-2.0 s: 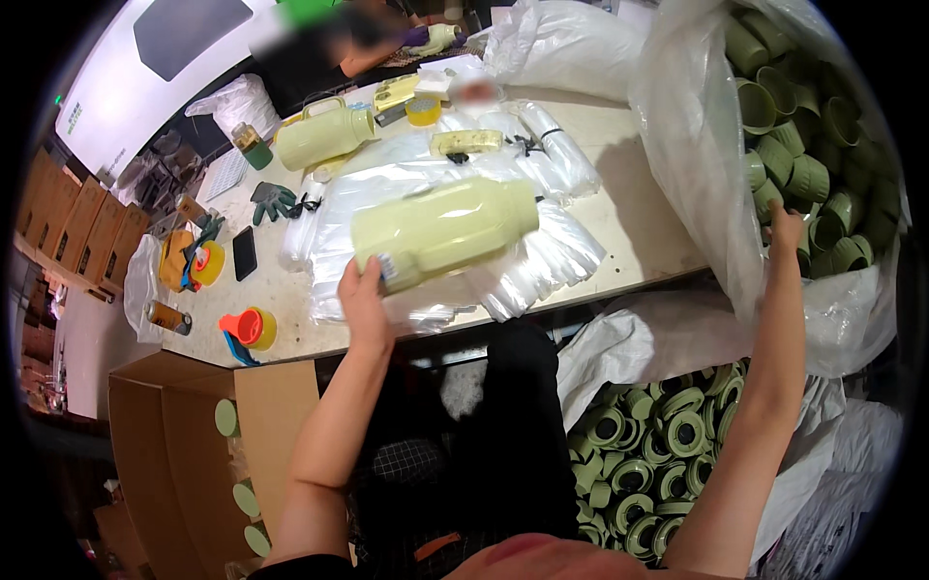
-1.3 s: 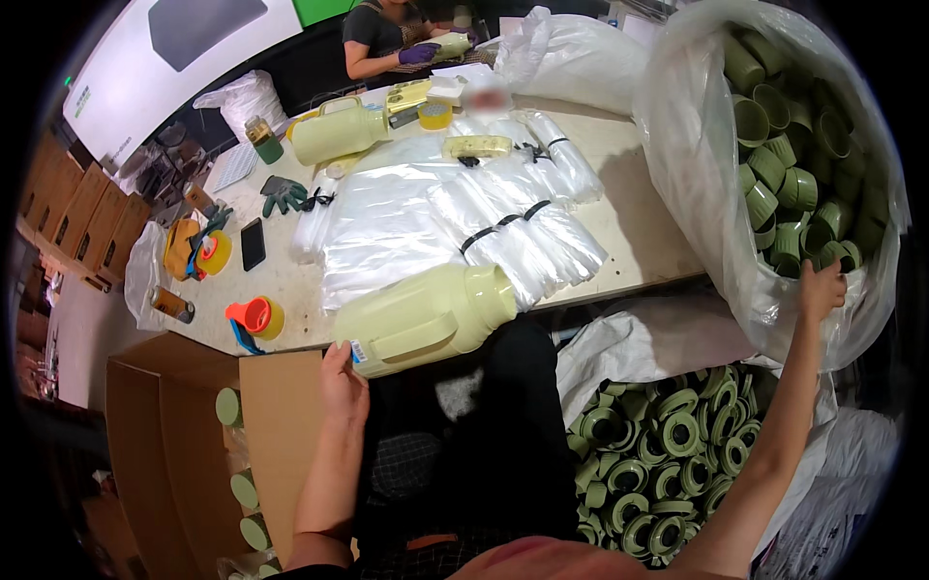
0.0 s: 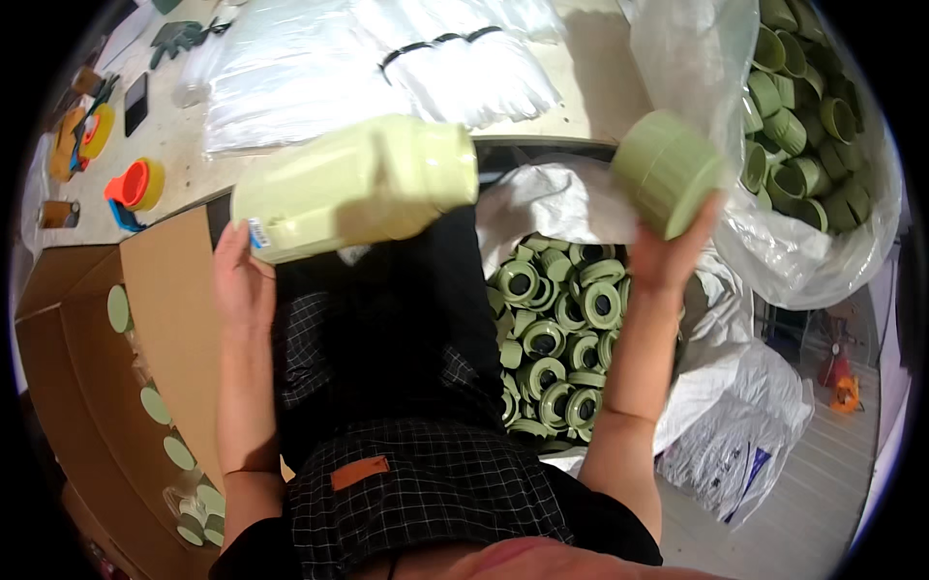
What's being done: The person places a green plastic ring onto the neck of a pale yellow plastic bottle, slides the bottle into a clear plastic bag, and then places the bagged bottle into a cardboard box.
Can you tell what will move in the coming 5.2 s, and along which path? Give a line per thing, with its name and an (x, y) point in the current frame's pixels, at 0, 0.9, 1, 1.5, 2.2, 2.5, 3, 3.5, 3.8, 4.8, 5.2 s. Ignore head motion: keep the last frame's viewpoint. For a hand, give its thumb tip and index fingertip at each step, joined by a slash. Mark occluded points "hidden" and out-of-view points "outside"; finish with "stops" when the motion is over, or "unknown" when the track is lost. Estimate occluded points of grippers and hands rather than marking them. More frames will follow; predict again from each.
pale yellow plastic bottle: (353, 188) (281, 253) (272, 238) (381, 260) (404, 283) (398, 311) (386, 304) (393, 296) (380, 284) (376, 307) (376, 307)
green cup-shaped cap: (666, 171) (402, 296) (391, 298) (326, 369) (336, 364) (336, 368) (330, 357) (327, 354) (324, 352) (326, 359) (326, 359)
green plastic ring: hidden hidden hidden hidden (554, 316) (451, 254) (456, 243) (451, 245) (454, 237) stops
clear plastic bag: hidden hidden hidden hidden hidden hidden hidden hidden (298, 83) (367, 92) (446, 136)
left hand: (241, 222)/(257, 199) (158, 288)/(133, 242) (148, 273)/(127, 230) (343, 272)/(352, 195) (339, 287)/(347, 262) (345, 309)/(361, 278) (407, 379)/(394, 314) (363, 332)/(354, 288) (332, 86)/(325, 89) (427, 152)/(432, 174) (388, 185)/(382, 173)
right hand: (706, 180)/(682, 150) (461, 256)/(413, 247) (455, 263)/(408, 249) (513, 337)/(530, 325) (589, 311)/(573, 302) (456, 320)/(454, 248) (456, 261)/(457, 226) (447, 260)/(445, 225) (440, 220)/(433, 183) (472, 167)/(474, 154) (531, 206)/(528, 203)

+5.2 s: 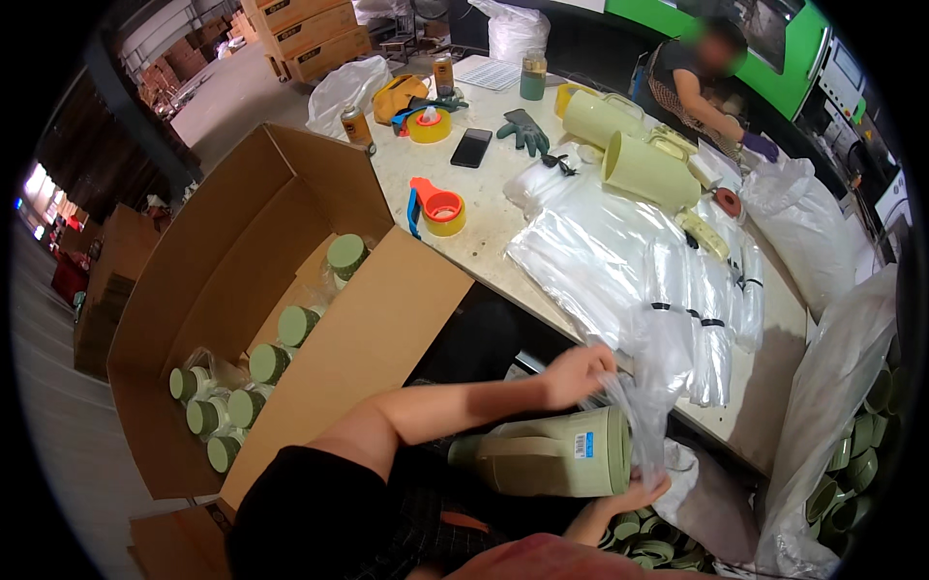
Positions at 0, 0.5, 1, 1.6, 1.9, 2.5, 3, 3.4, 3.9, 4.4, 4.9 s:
pale yellow plastic bottle: (549, 454) (510, 379) (237, 349) hidden hidden hidden hidden (250, 380) hidden hidden hidden
green cup-shaped cap: (463, 454) (303, 383) (219, 329) (242, 353) stops
green plastic ring: (620, 451) (552, 327) hidden hidden hidden hidden hidden hidden hidden hidden hidden
clear plastic bag: (650, 384) (534, 370) (239, 351) hidden hidden hidden hidden hidden hidden hidden hidden
pale yellow plastic bottle: (650, 171) (650, 171) (650, 171) (650, 171) (650, 171) (584, 229) (543, 353) (559, 396) (582, 448) (608, 466) (558, 355)
green cup-shaped cap: hidden hidden hidden hidden hidden (744, 508) (635, 469) (635, 468) (621, 426) (720, 465) (581, 440)
left hand: (598, 389)/(600, 378) (471, 414)/(478, 376) (230, 360)/(237, 368) (291, 305)/(284, 283) (536, 205)/(532, 179) (533, 225)/(533, 214) (460, 285)/(485, 288) (479, 340)/(501, 334) (556, 506)/(558, 501) (525, 455)/(543, 458) (495, 283)/(502, 276)
right hand: (656, 465)/(654, 462) (494, 470)/(512, 440) (408, 458)/(402, 408) (559, 412)/(568, 387) (780, 440)/(807, 426) (744, 520)/(762, 519) (623, 474)/(665, 454) (651, 487)/(674, 439) (661, 445)/(649, 412) (711, 497)/(725, 434) (595, 491)/(599, 473)

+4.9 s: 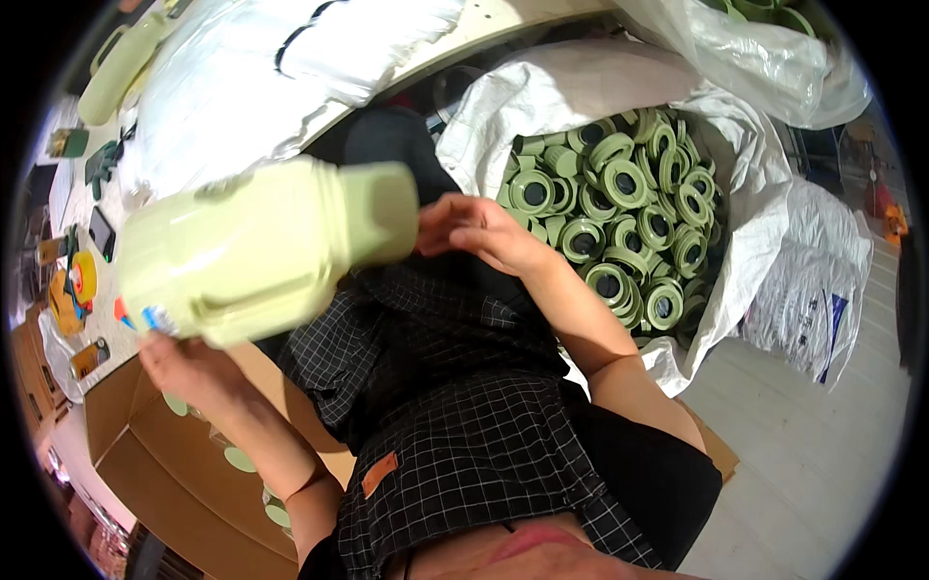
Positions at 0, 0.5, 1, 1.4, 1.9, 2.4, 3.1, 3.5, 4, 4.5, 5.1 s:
pale yellow plastic bottle: (232, 254) (343, 233) (374, 264) (391, 273) (362, 303) (357, 304) (362, 278) (368, 270) (369, 266) (366, 284) (366, 284)
green cup-shaped cap: (377, 213) (363, 331) (371, 351) (371, 348) hidden hidden (350, 345) (350, 340) (350, 337) (354, 347) (354, 347)
green plastic ring: hidden hidden hidden (456, 121) (372, 245) (370, 244) (391, 206) (402, 198) (404, 189) (387, 205) (387, 205)
clear plastic bag: hidden hidden hidden hidden hidden hidden (193, 129) (193, 129) (202, 116) (244, 98) (342, 125)
left hand: (156, 322)/(158, 302) (347, 240)/(285, 186) (338, 292)/(324, 253) (347, 299)/(342, 266) (328, 317)/(322, 281) (353, 318)/(325, 280) (208, 147)/(210, 150) (220, 142)/(222, 147) (229, 113)/(232, 122) (331, 121)/(348, 125) (314, 183)/(304, 176)
right hand: (451, 221)/(432, 203) (553, 237)/(566, 210) (554, 252)/(558, 229) (491, 165)/(470, 121) (432, 302)/(385, 234) (402, 268)/(377, 207) (376, 190)/(352, 156) (383, 186)/(359, 154) (370, 168)/(353, 159) (376, 123)/(377, 116) (475, 99)/(470, 94)

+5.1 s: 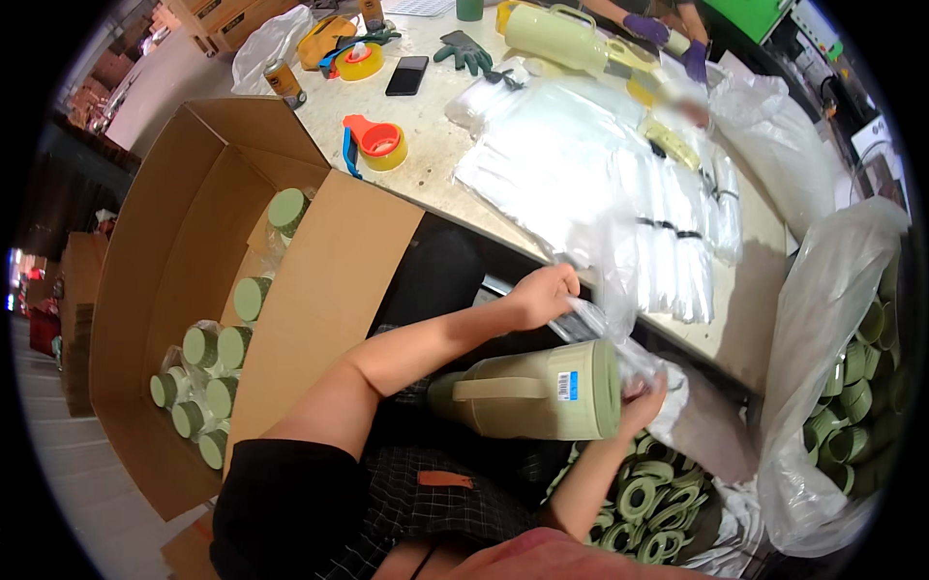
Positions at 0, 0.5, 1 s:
pale yellow plastic bottle: (525, 391) (489, 337) (209, 272)
green cup-shaped cap: (441, 394) (301, 341) (223, 303)
green plastic ring: (607, 389) (510, 272) hidden
clear plastic bag: (617, 312) (511, 313) (205, 269)
left hand: (575, 315)/(577, 304) (437, 372)/(432, 332) (204, 307)/(213, 305)
right hand: (658, 381)/(658, 374) (481, 408)/(492, 382) (342, 409)/(318, 364)

